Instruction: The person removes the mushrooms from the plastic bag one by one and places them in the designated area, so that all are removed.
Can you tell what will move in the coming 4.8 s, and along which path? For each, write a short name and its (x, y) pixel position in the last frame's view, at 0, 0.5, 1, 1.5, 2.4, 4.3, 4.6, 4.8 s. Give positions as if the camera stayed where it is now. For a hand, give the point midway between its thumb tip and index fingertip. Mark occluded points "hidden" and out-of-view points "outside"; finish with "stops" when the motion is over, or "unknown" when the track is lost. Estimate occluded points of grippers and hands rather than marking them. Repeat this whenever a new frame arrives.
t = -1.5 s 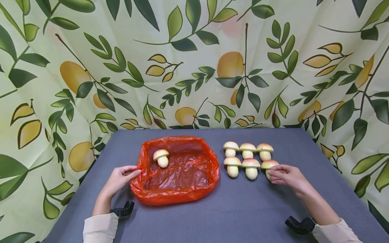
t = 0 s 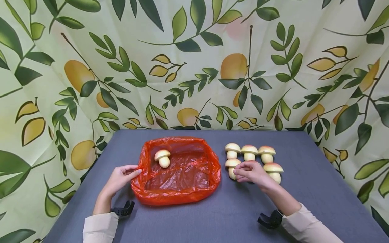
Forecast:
right hand: (236, 173) (227, 171) (217, 171) (209, 171) (195, 170) (168, 161) (168, 159) (168, 157)

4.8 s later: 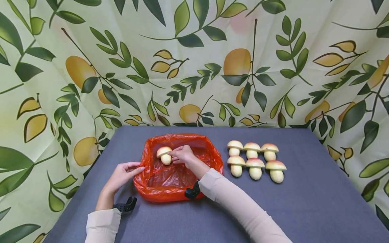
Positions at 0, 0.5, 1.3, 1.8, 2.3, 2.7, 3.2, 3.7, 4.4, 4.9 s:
cream mushroom with a reddish cap: (165, 155) (164, 155) (164, 155) (164, 155) (163, 156) (167, 157) (173, 157) (176, 159) (180, 162) (182, 163)
right hand: (170, 154) (169, 156) (167, 160) (167, 159) (166, 161) (171, 161) (176, 162) (180, 162) (184, 167) (186, 169)

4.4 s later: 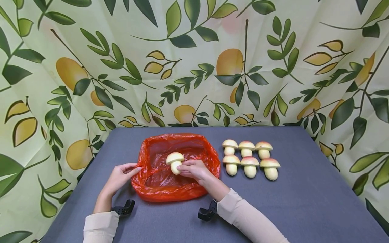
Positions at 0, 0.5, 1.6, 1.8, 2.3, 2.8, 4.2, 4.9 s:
cream mushroom with a reddish cap: (176, 162) (178, 164) (186, 168) (189, 169) (196, 172) (203, 170) (221, 174) (231, 181)
right hand: (179, 167) (182, 169) (193, 174) (195, 175) (202, 178) (209, 176) (227, 180) (235, 188)

